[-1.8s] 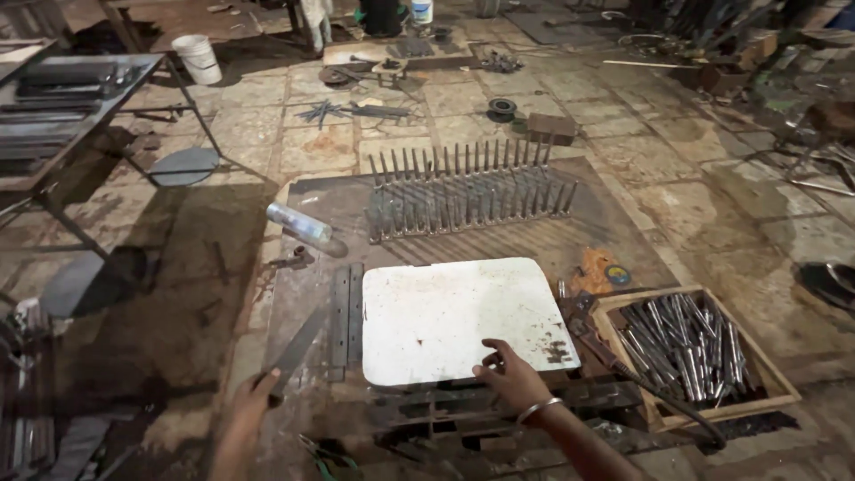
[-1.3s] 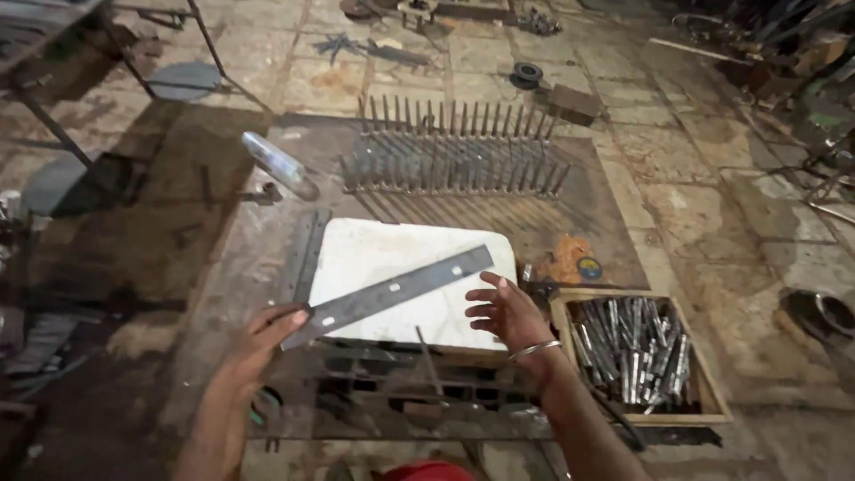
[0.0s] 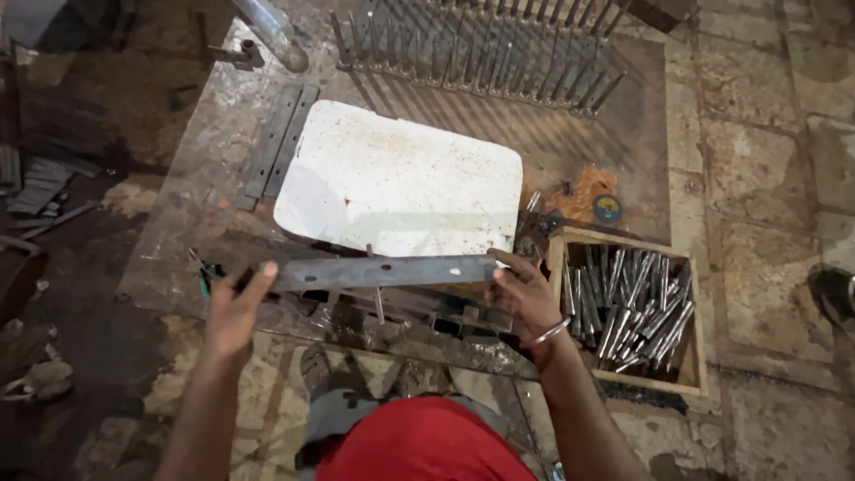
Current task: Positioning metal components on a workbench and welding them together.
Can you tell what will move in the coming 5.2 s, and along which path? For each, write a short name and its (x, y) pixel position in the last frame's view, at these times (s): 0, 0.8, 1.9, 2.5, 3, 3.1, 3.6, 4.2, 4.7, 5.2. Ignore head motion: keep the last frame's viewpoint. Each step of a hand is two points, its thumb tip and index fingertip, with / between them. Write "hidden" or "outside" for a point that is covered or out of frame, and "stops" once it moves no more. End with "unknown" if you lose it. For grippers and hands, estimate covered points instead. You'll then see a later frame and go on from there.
slotted flat steel bar: (385, 273) (405, 227) (396, 269) (393, 277) (387, 271) (385, 266) (383, 282) stops
left hand: (268, 268)/(268, 263) (332, 206)/(326, 209) (331, 240)/(338, 243) (329, 256)/(332, 251) (348, 254)/(347, 260) (355, 251)/(361, 259) (358, 275)/(360, 277) (363, 286)/(366, 286) (362, 271)/(382, 277) (366, 274)/(372, 279)
right hand: (498, 272)/(492, 256) (495, 242)/(498, 239) (470, 285)/(474, 286) (470, 283)/(471, 286) (473, 240)/(480, 246) (469, 246)/(481, 253) (392, 362)/(400, 358) (350, 333)/(402, 339) (359, 323)/(406, 331) (354, 315)/(401, 333)

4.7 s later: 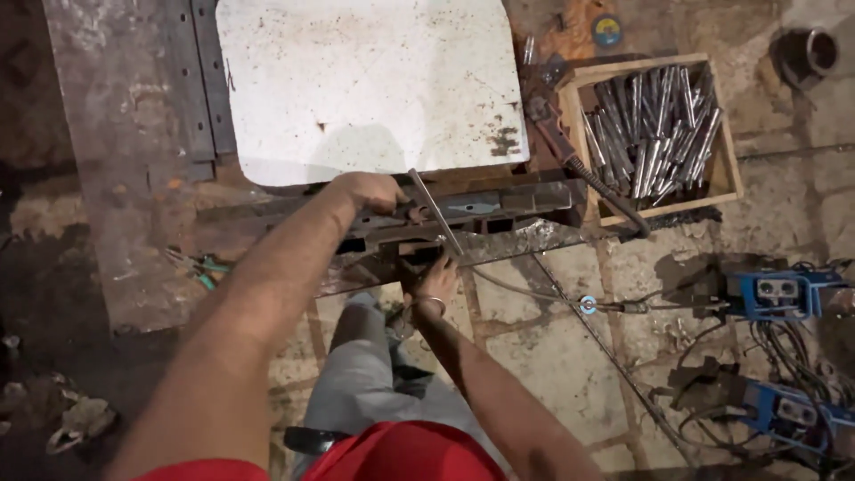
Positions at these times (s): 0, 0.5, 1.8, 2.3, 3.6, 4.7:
slotted flat steel bar: (407, 211) (409, 219) (420, 216) (417, 228) hidden hidden
left hand: (387, 211)/(408, 209) (394, 213)/(399, 214) (405, 214)/(406, 215) (407, 221)/(410, 222) (412, 196)/(415, 194) (404, 196)/(406, 196)
right hand: (400, 264)/(451, 254) (396, 259)/(449, 257) (411, 244)/(434, 232) (434, 265)/(463, 233) (421, 176)/(437, 148) (465, 213)/(410, 203)

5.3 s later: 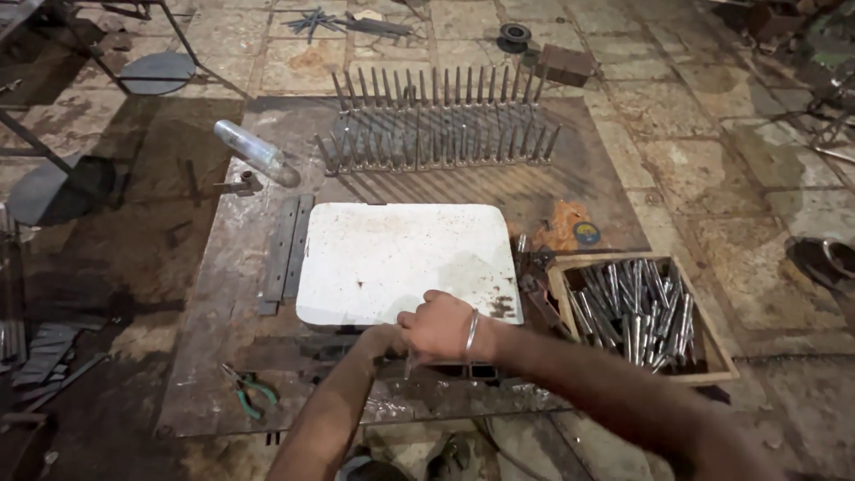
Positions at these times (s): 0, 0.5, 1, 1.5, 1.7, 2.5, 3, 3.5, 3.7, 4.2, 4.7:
short shiny steel rod: hidden hidden hidden hidden hidden (525, 356) (507, 367) (499, 365) (497, 365) (491, 363) (497, 360)
left hand: (393, 323)/(397, 331) (386, 335)/(393, 326) (458, 335)/(428, 313) (460, 336)/(435, 322) (465, 342)/(441, 326) (441, 366)/(429, 345) outside/(433, 473) (504, 373)/(501, 352) (510, 367)/(502, 347) (498, 375)/(490, 361) (516, 370)/(495, 359)
right hand: (420, 362)/(415, 342) (415, 369)/(416, 334) (625, 340)/(637, 340) (623, 309)/(629, 307) (626, 306)/(629, 309) (538, 355)/(543, 345) (516, 364)/(520, 358) (509, 364)/(509, 355) (514, 367)/(510, 352) (562, 416)/(551, 395) (538, 420)/(527, 405)

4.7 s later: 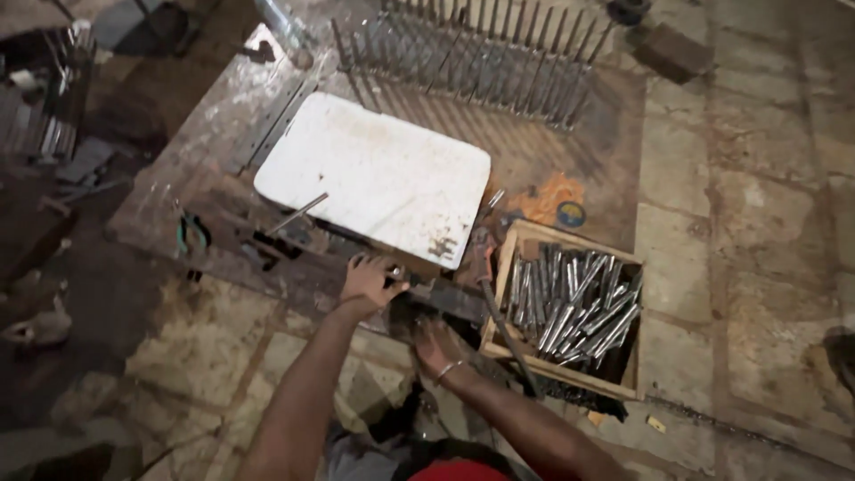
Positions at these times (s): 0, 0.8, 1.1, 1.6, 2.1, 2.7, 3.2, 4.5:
small angle-iron block: (406, 315) (406, 315) (417, 317) (439, 324) (433, 264) hidden hidden hidden
left hand: (407, 286)/(397, 273) (413, 283)/(400, 269) (415, 284)/(398, 266) (415, 279)/(400, 258) (420, 276)/(408, 259) (417, 278)/(410, 256) (409, 291)/(401, 269) (403, 346)/(408, 314)
right hand: (418, 345)/(417, 330) (427, 324)/(428, 313) (433, 348)/(436, 326) (449, 338)/(443, 307) (439, 271)/(441, 253) (413, 275)/(393, 255) (405, 294)/(385, 264) (369, 231)/(385, 227)

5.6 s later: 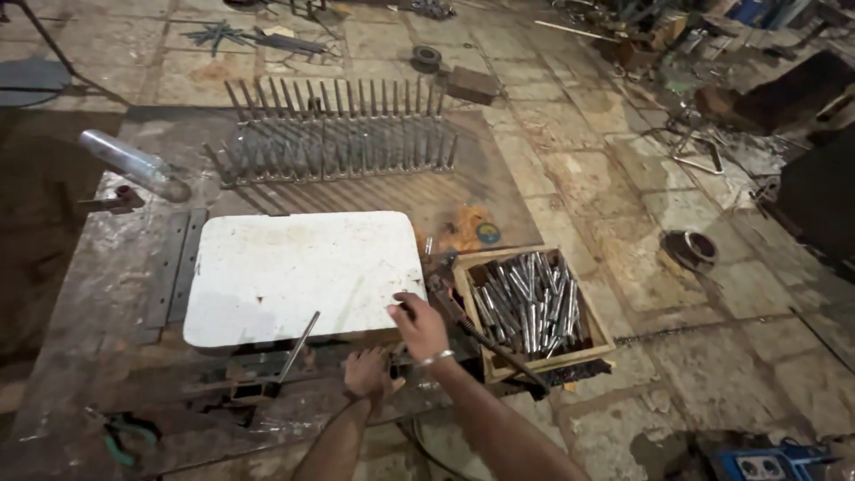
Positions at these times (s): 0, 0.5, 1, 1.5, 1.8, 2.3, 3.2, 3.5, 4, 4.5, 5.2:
welding torch with red handle: (446, 297) (446, 297) (481, 293) (534, 428) (495, 466) (469, 432) (461, 425) (461, 425) (461, 425) stops
left hand: (402, 380)/(393, 344) (414, 369)/(397, 348) (401, 382)/(382, 348) (404, 381)/(386, 362) (399, 376)/(378, 362) (407, 379)/(388, 375) (408, 383)/(390, 385) (406, 379)/(397, 370) (409, 381)/(412, 364) (410, 378)/(414, 362) (404, 382)/(391, 364)
right hand: (389, 309)/(396, 299) (456, 316)/(471, 285) (480, 314)/(488, 280) (532, 457)/(536, 434) (492, 476)/(497, 456) (466, 436)/(469, 445) (459, 430)/(467, 436) (459, 429)/(466, 433) (458, 430)/(467, 435) (461, 428)/(470, 435) (465, 434)/(474, 453)

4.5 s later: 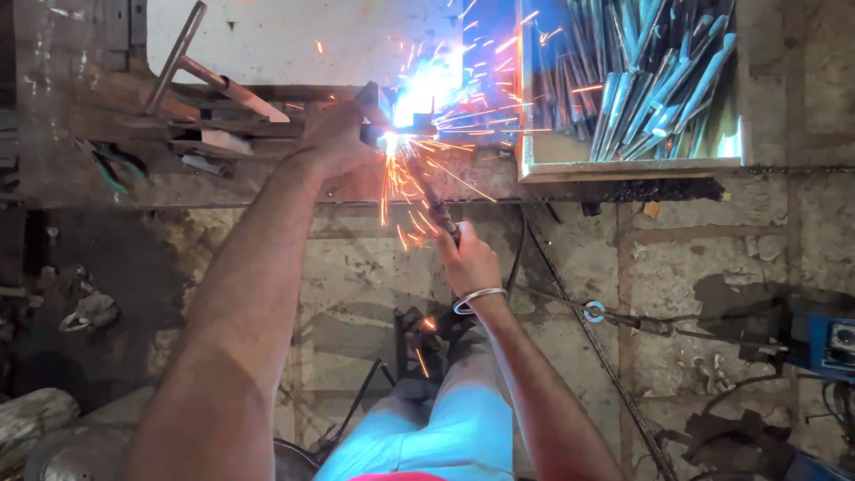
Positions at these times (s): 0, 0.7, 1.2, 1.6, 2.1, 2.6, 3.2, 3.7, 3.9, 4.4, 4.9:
welding torch with red handle: (448, 227) (458, 230) (591, 265) outside hidden outside outside outside outside outside outside
left hand: (377, 155)/(385, 133) (378, 160)/(368, 135) (380, 158)/(374, 120) (368, 164)/(326, 117) (353, 289)/(372, 314) (351, 166)/(324, 157) (381, 96)/(344, 80) (383, 115)/(351, 93) (377, 104)/(346, 90) (384, 143)/(378, 132) (368, 92)/(343, 95)
right hand: (436, 229)/(454, 239) (450, 237)/(465, 259) (610, 270)/(567, 283) outside/(733, 354) unknown

